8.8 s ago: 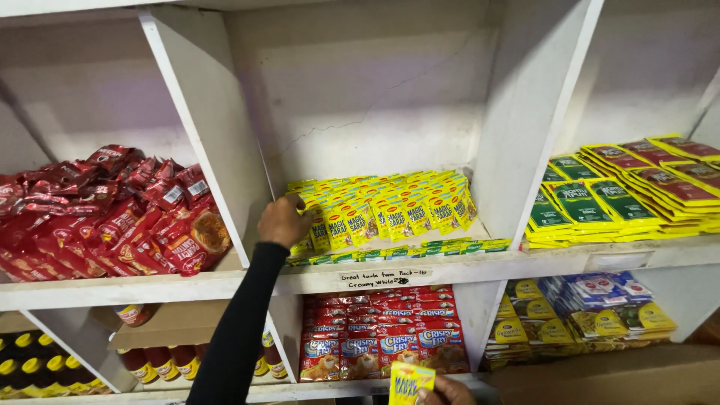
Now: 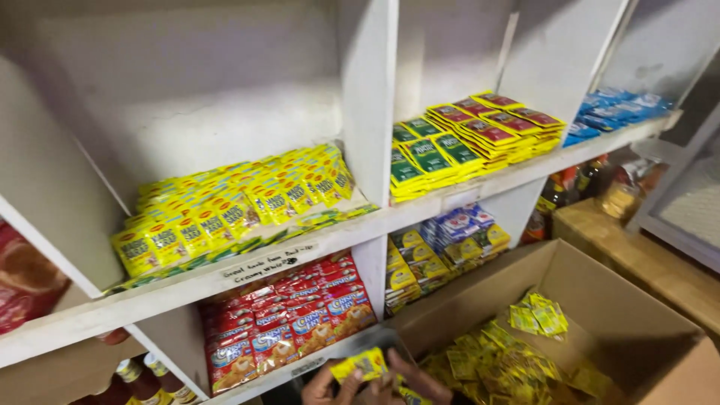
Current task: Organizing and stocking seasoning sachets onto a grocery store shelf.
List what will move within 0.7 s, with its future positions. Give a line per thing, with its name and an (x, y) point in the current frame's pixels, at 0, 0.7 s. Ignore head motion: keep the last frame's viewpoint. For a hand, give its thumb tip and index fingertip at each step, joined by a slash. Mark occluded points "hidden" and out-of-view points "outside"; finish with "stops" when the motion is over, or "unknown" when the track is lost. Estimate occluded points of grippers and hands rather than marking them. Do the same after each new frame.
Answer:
left hand: (359, 373)/(356, 360) (339, 374)/(338, 359)
right hand: (388, 358)/(376, 387) (364, 379)/(368, 376)

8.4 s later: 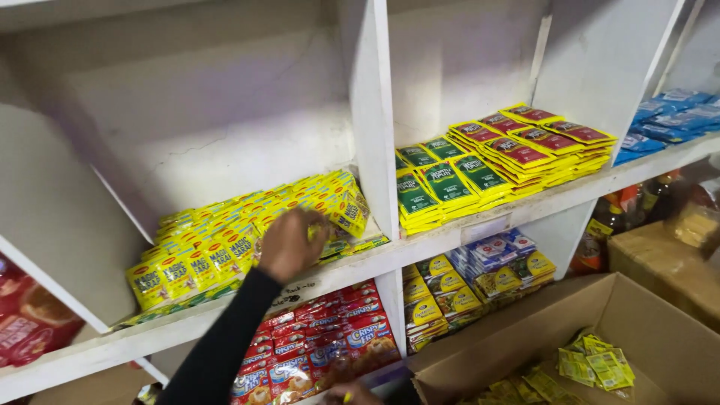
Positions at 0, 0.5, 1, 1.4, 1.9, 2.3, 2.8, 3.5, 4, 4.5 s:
yellow Magic Sarap sachet: hidden (353, 350) (312, 345) (305, 362) (302, 368) (232, 255) (275, 238) (284, 237) (284, 238) (295, 238)
left hand: (325, 229)/(322, 220) (342, 368)/(332, 359) (292, 345)/(294, 345) (279, 403)/(284, 383) (286, 373)/(288, 357) (235, 235)/(236, 236) (282, 220)/(275, 221) (295, 218)/(285, 217) (293, 223)/(284, 216) (304, 215)/(302, 214)

